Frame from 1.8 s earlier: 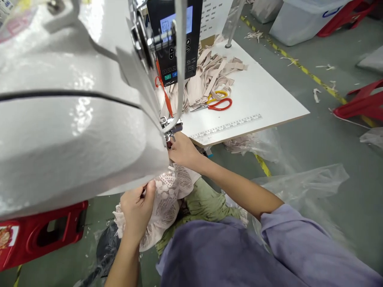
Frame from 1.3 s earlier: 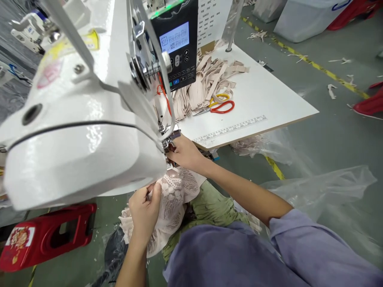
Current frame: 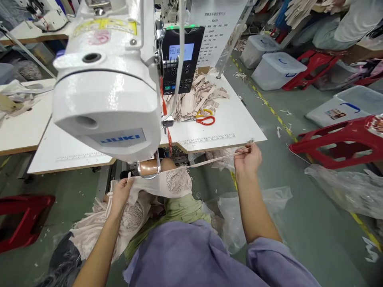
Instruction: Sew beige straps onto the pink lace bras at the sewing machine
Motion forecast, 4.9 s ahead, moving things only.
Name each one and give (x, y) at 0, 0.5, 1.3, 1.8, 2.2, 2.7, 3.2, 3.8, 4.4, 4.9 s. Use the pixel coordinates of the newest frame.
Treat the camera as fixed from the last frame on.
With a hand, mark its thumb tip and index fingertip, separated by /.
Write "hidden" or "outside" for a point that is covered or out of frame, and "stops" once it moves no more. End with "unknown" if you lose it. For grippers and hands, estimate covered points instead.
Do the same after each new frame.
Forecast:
pink lace bra: (168, 183) (171, 182) (169, 188) (171, 185) (171, 186) (165, 194) (163, 190) (158, 199) (157, 201) (159, 203)
beige strap: (206, 162) (191, 162) (167, 189) (162, 197) (160, 198) (160, 200) (157, 197) (159, 182) (161, 187) (162, 186)
left hand: (135, 177)/(135, 182) (139, 182)/(140, 181) (163, 191)/(164, 192) (156, 196)/(159, 197) (156, 199)/(159, 200) (157, 192)/(158, 192) (152, 191)/(155, 194) (149, 192)/(152, 191) (151, 190)/(153, 190) (151, 187)/(149, 196)
right hand: (250, 140)/(254, 146) (197, 164)/(200, 164) (168, 188)/(167, 191) (167, 205)/(166, 210) (164, 205)/(166, 211) (163, 199)/(161, 208) (159, 198)/(154, 204) (158, 182)/(155, 187) (158, 190)/(156, 196) (157, 185)/(156, 187)

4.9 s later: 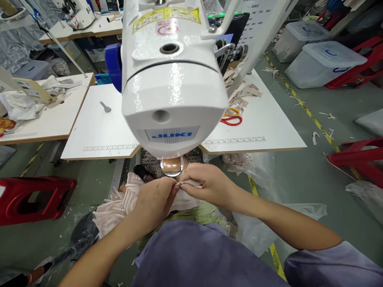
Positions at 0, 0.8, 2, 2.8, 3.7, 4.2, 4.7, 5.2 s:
pink lace bra: (183, 200) (177, 183) (189, 174) (191, 174) (179, 173) (159, 221) (168, 202) (170, 198)
beige strap: (187, 183) (174, 167) hidden hidden hidden hidden (162, 183) (161, 179)
left hand: (175, 184)/(172, 192) (157, 176)/(169, 168) (165, 172)/(171, 166) (166, 172)/(173, 165) (163, 174)/(158, 167) (149, 196)/(151, 208) (156, 189)/(158, 193) (157, 182)/(161, 188)
right hand: (182, 182)/(180, 184) (178, 168)/(172, 162) (183, 156)/(174, 151) (183, 155)/(174, 148) (183, 162)/(185, 163) (160, 215)/(159, 210) (163, 189)/(164, 187) (171, 195)/(170, 192)

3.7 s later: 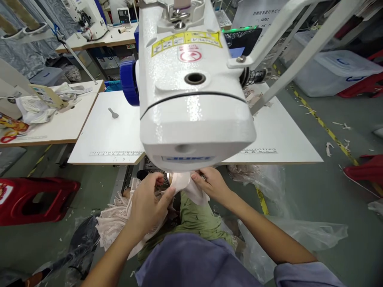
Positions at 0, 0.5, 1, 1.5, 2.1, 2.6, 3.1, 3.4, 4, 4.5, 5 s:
pink lace bra: (187, 186) (166, 240) (174, 216) (176, 212) (183, 214) (186, 214) (201, 210) (201, 211) (197, 213) (186, 214) (184, 215)
red and yellow scissors: (244, 132) (244, 132) (244, 132) (244, 132) (244, 132) (244, 132) (244, 123) (235, 143) (234, 209) (195, 213) (196, 217)
left hand: (171, 186)/(165, 178) (156, 211)/(157, 223) (162, 201)/(163, 205) (163, 194)/(167, 200) (174, 191)/(176, 196) (178, 189)/(179, 198) (180, 196)/(174, 207) (179, 195)/(176, 205) (179, 192)/(179, 199) (174, 200)/(178, 204) (176, 193)/(177, 201)
right hand: (191, 174)/(192, 175) (167, 234)/(165, 226) (169, 201)/(169, 199) (177, 209)/(176, 205) (179, 194)/(175, 188) (181, 195)/(177, 193) (244, 126)/(237, 120) (234, 145)/(229, 141) (233, 209)/(227, 194) (200, 214)/(193, 203) (200, 222)/(196, 207)

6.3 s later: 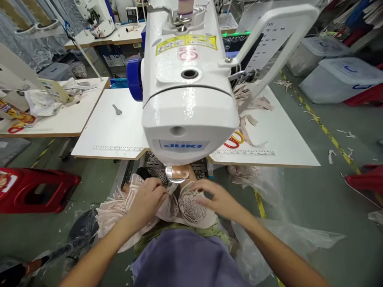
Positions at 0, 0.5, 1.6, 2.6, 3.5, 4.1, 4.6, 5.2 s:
pink lace bra: (187, 204) (196, 211) (194, 179) (185, 182) (188, 184) (188, 204) (195, 208) (212, 225)
beige strap: hidden (196, 172) hidden hidden hidden (214, 221) hidden hidden
left hand: (166, 192)/(166, 195) (184, 183)/(182, 200) (176, 174)/(177, 169) (172, 179)/(174, 174) (168, 178)/(172, 174) (178, 201)/(180, 203) (185, 230)/(176, 243) (218, 220)/(206, 223)
right hand: (195, 197)/(190, 186) (194, 175)/(193, 179) (185, 150)/(187, 151) unknown

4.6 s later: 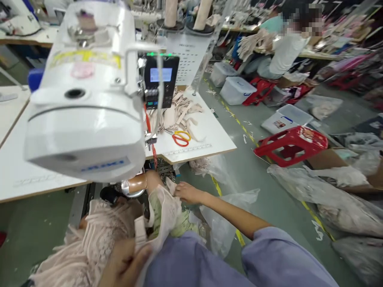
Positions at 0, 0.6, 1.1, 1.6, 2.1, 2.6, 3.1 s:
pink lace bra: (163, 217) (179, 228) (176, 221) (165, 225) (152, 227) (152, 229) (155, 227)
beige strap: hidden hidden (192, 115) (185, 142) (174, 187) (173, 189) (155, 197)
left hand: (150, 250)/(144, 270) (182, 221)/(175, 228) (176, 217)/(172, 225) (154, 204)/(150, 218) (146, 209)/(148, 219) (145, 211)/(139, 227) (152, 217)/(143, 233)
right hand: (182, 200)/(176, 197) (183, 177)/(180, 174) (189, 118)/(192, 120) unknown

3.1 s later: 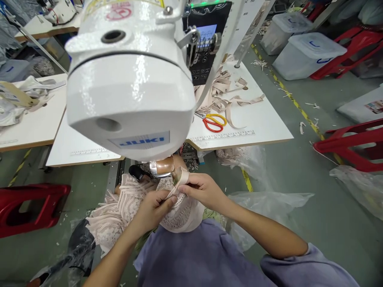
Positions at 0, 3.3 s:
pink lace bra: (180, 207) (168, 189)
left hand: (177, 198)/(167, 209) (158, 173)/(164, 170)

